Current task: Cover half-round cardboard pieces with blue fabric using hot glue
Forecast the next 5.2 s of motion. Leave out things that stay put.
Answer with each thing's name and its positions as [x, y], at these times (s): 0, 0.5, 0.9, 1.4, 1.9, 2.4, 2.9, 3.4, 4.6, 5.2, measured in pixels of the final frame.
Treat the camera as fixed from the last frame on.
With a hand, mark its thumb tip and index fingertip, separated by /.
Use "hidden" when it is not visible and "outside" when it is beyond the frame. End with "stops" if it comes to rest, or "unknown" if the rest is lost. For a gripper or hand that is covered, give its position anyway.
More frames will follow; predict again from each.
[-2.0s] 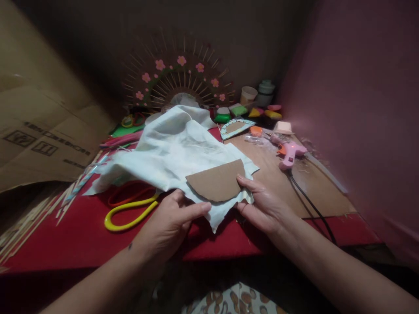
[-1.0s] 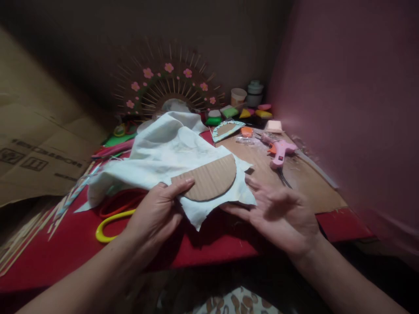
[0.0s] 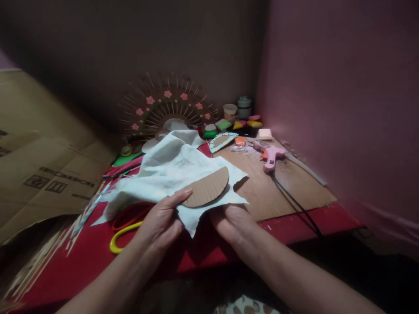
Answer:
bare half-round cardboard piece: [206, 188] [205, 194] [204, 197] [205, 199] [205, 200] [204, 201] [205, 200] [204, 202] [220, 204] [214, 202]
left hand: [197, 192]/[199, 178] [195, 195]/[196, 181] [195, 197]/[194, 183] [196, 198]/[194, 182] [193, 199]/[197, 192] [202, 215]/[207, 196] [203, 216]/[206, 217] [203, 217]/[203, 228] [176, 208]/[169, 212] [156, 221]/[152, 211]
right hand: [208, 177]/[199, 168] [230, 176]/[215, 166] [217, 187]/[215, 173] [215, 193]/[216, 174] [216, 193]/[217, 173] [215, 192]/[216, 174] [215, 190]/[218, 174] [216, 193]/[215, 177] [228, 195]/[229, 181] [223, 192]/[227, 177]

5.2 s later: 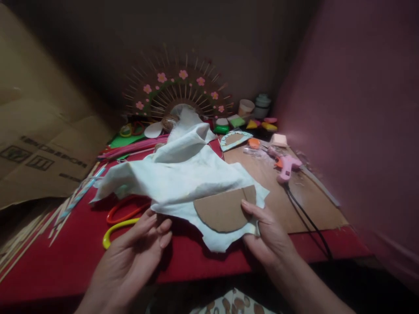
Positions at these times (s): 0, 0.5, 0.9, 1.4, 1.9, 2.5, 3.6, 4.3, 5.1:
bare half-round cardboard piece: [225, 208] [226, 213] [228, 212] [228, 213] [229, 213] [231, 215] [228, 221] [233, 218] [237, 211]
light blue fabric: [185, 174] [190, 174] [198, 172] [198, 178] stops
scissors with yellow and red handles: [128, 222] [128, 222] [128, 222] [128, 222] [128, 222] [128, 222] [128, 222] [147, 218] outside
left hand: [159, 221]/[156, 209] [168, 237]/[163, 209] [178, 235]/[175, 213] [176, 244]/[165, 214] [214, 264]/[212, 241] [220, 248]/[223, 260] [216, 265]/[225, 260] [139, 225]/[145, 211] outside
right hand: [240, 200]/[241, 182] [240, 202]/[241, 184] [244, 201]/[241, 182] [242, 204]/[242, 184] [243, 206]/[242, 185] [245, 207]/[243, 186] [243, 211]/[240, 189] [243, 210]/[243, 192] [246, 207]/[249, 187]

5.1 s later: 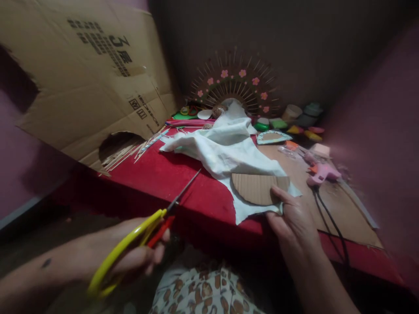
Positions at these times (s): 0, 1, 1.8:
bare half-round cardboard piece: [259, 188] [263, 191] [261, 197]
scissors with yellow and red handles: [154, 224] [214, 234] [215, 232]
left hand: [155, 205]/[156, 203] [218, 271]/[231, 241] [221, 265]/[225, 237]
right hand: [269, 185]/[276, 173] [274, 190]/[274, 178] [271, 198]/[274, 184]

